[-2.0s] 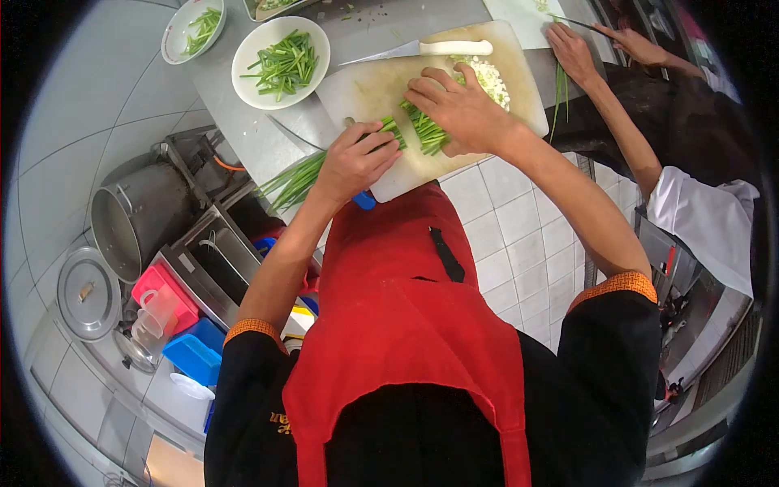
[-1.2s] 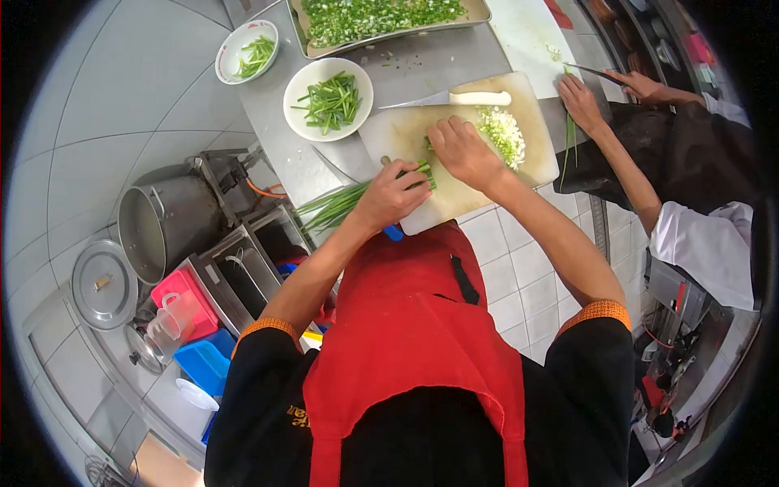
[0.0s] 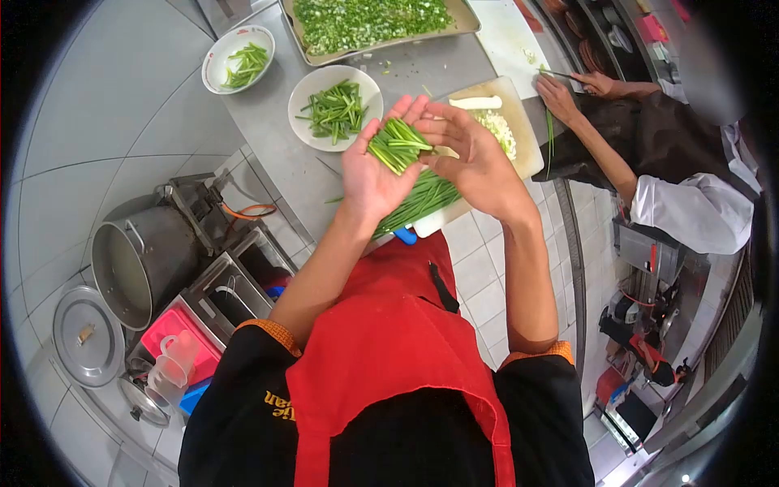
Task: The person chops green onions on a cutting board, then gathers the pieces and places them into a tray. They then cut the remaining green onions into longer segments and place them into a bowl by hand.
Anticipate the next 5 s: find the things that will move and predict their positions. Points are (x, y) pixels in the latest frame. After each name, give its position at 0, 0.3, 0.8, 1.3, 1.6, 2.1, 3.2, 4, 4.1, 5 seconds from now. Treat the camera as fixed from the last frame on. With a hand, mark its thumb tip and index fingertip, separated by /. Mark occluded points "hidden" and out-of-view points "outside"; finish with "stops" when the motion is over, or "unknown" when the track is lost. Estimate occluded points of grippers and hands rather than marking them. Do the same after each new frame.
handful of cut green onion segments: (397, 145) (386, 141) (388, 137) (342, 137) (323, 141) (315, 139) (320, 144) (317, 136) (316, 135) (310, 140)
left hand: (372, 119)/(409, 95) (361, 116)/(400, 87) (341, 108)/(399, 93) (362, 115)/(355, 109) (333, 120)/(327, 115) (308, 112)/(313, 109) (303, 120)/(313, 112) (312, 122)/(312, 97) stops
right hand: (432, 160)/(424, 110) (440, 151)/(437, 111) (418, 141)/(419, 131) (375, 121)/(374, 122) (341, 123)/(346, 115) (339, 99)/(339, 90) (314, 77)/(313, 67) (338, 128)/(339, 120) (337, 128)/(339, 121) (341, 123)/(346, 120)

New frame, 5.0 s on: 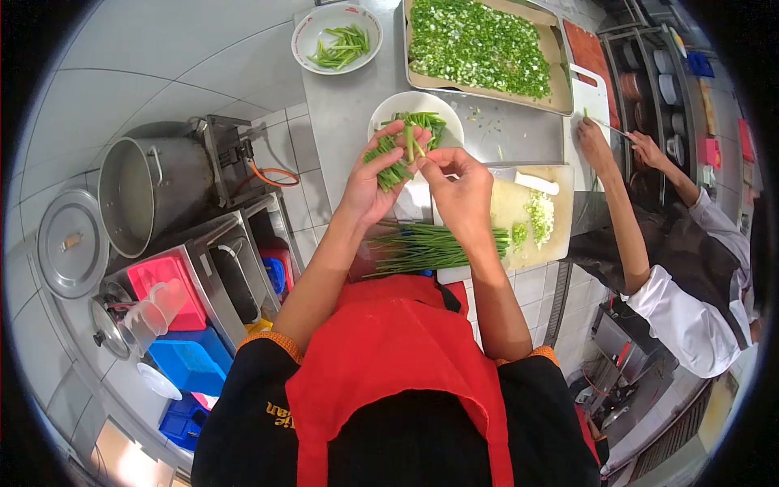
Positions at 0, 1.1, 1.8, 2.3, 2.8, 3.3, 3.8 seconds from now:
handful of cut green onion segments: (388, 163) (401, 160) (401, 155) (400, 152) (409, 157) (416, 160) (386, 146)
left hand: (396, 147)/(401, 123) (424, 162)/(421, 142) (431, 140)/(440, 136) (439, 143)/(439, 139) (449, 155)/(451, 147) (449, 150)/(453, 145) (395, 112)/(404, 114)
right hand: (425, 162)/(429, 159) (425, 152)/(427, 147) (472, 149)/(461, 149) (457, 164)/(460, 150) (462, 172)/(458, 161) (461, 160)/(459, 154) (492, 183)/(483, 179)

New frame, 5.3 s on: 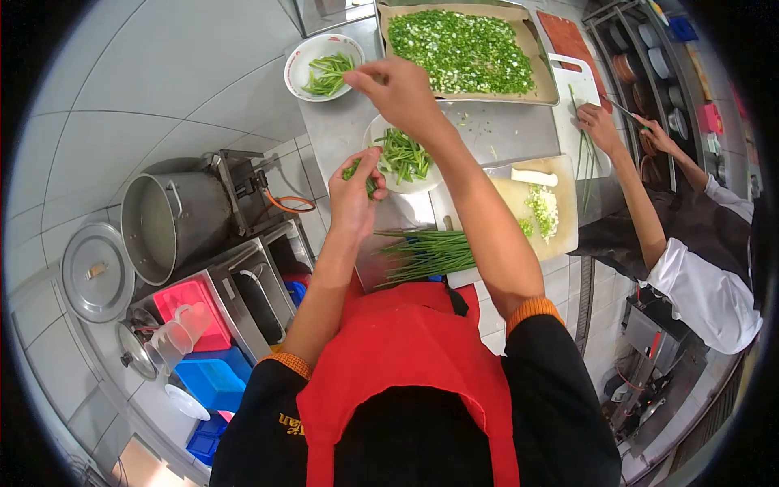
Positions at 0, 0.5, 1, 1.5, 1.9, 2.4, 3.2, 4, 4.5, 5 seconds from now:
handful of cut green onion segments: (359, 174) (387, 158) (373, 145) (444, 198) (417, 195) (409, 177) (388, 166) (385, 162) (385, 165) (368, 166)
left hand: (373, 149)/(380, 150) (390, 147)/(387, 146) (388, 121)/(399, 119) (444, 188)/(470, 152) (422, 184)/(438, 146) (416, 153)/(427, 135) (394, 155)/(403, 133) (381, 161)/(400, 125) (382, 166)/(401, 126) (349, 167)/(382, 119)
right hand: (359, 74)/(364, 70) (407, 150)/(409, 144) (463, 188)/(469, 182) (491, 231)/(497, 212) (440, 203)/(447, 190) (432, 169)/(429, 168) (420, 150)/(417, 151) (407, 152)/(408, 150) (404, 149)/(405, 147) (381, 117)/(385, 125)

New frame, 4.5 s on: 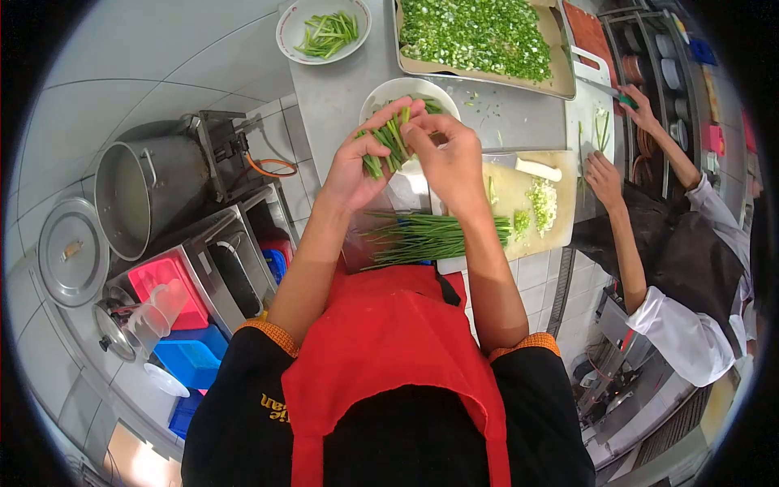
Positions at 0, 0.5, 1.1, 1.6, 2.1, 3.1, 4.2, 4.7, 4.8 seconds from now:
handful of cut green onion segments: (387, 144) (368, 145) (371, 144) (372, 142) (379, 141) (393, 142) (388, 140) (373, 140) (372, 140)
left hand: (384, 146)/(408, 101) (348, 145)/(389, 92) (354, 142)/(398, 86) (349, 143)/(397, 88) (361, 142)/(407, 86) (421, 125)/(421, 114) (408, 115)/(403, 106) (391, 113)/(387, 107) (392, 115)/(388, 110)
right hand: (411, 129)/(412, 125) (393, 92)/(394, 101) (404, 127)/(405, 129) (398, 64)/(398, 60) (408, 149)/(410, 139) (431, 138)/(433, 132) (436, 138)/(435, 132) (444, 133)/(435, 119) (431, 135)/(428, 119)

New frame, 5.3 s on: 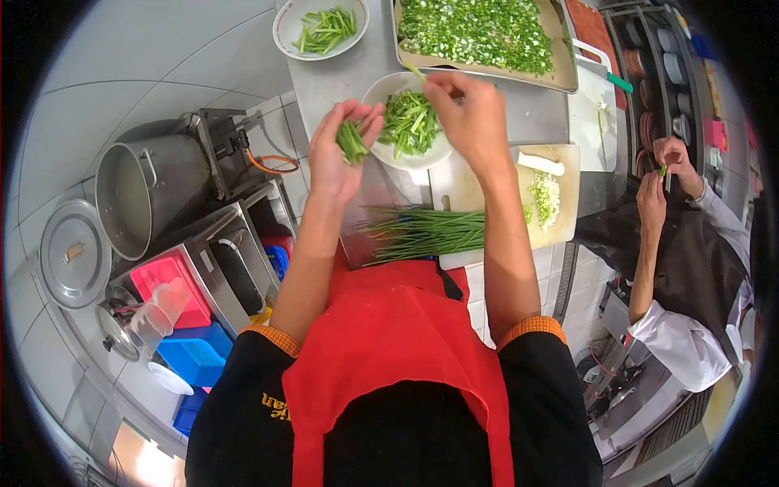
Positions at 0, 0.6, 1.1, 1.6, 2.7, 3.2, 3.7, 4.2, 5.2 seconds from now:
handful of cut green onion segments: (352, 141) (374, 139) (396, 147) (383, 139) (388, 144) (399, 154) (371, 153) (359, 146) (376, 142)
left hand: (346, 105)/(358, 103) (359, 111)/(386, 83) (397, 119)/(411, 102) (404, 116)/(399, 106) (403, 122)/(401, 116) (412, 133)/(415, 126) (387, 127)/(391, 127) (355, 112)/(371, 109) (364, 114)/(392, 100)
right hand: (429, 88)/(432, 79) (401, 130)/(405, 109) (425, 136)/(426, 120) (438, 131)/(436, 124) (453, 111)/(446, 112) (439, 118)/(432, 118) (444, 123)/(445, 115) (413, 127)/(416, 122) (413, 103)/(413, 96)

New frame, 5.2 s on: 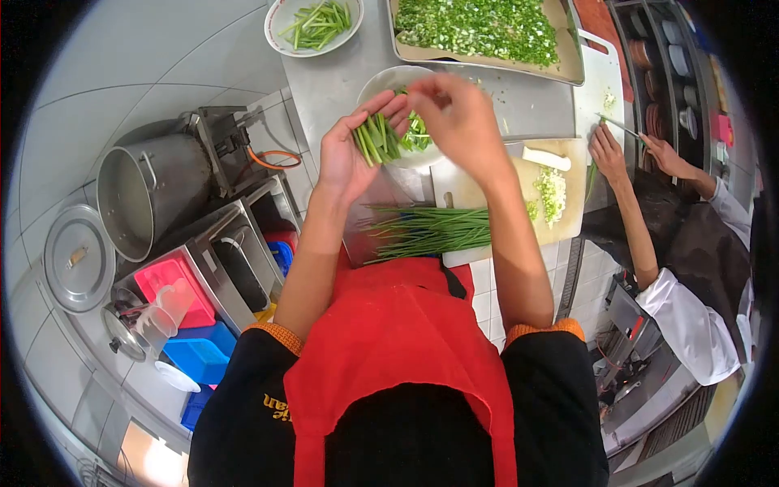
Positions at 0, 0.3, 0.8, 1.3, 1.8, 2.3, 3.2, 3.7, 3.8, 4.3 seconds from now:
handful of cut green onion segments: (375, 139) (382, 142) (409, 152) (397, 153) (397, 155) (400, 153) (402, 137) (396, 141) (396, 141) (392, 146)
left hand: (361, 111)/(390, 95) (374, 113)/(403, 95) (420, 129)/(425, 121) (405, 122)/(412, 121) (412, 126)/(416, 122) (397, 125)/(418, 118) (392, 145)/(402, 92) (398, 132)/(400, 95) stops
right hand: (411, 99)/(412, 91) (404, 135)/(406, 131) (429, 117)/(424, 117) (441, 108)/(434, 111) (467, 99)/(457, 100) (375, 20)/(370, 34) (415, 154)/(416, 134) (438, 131)/(443, 113) (437, 132)/(446, 113) (421, 139)/(420, 133)

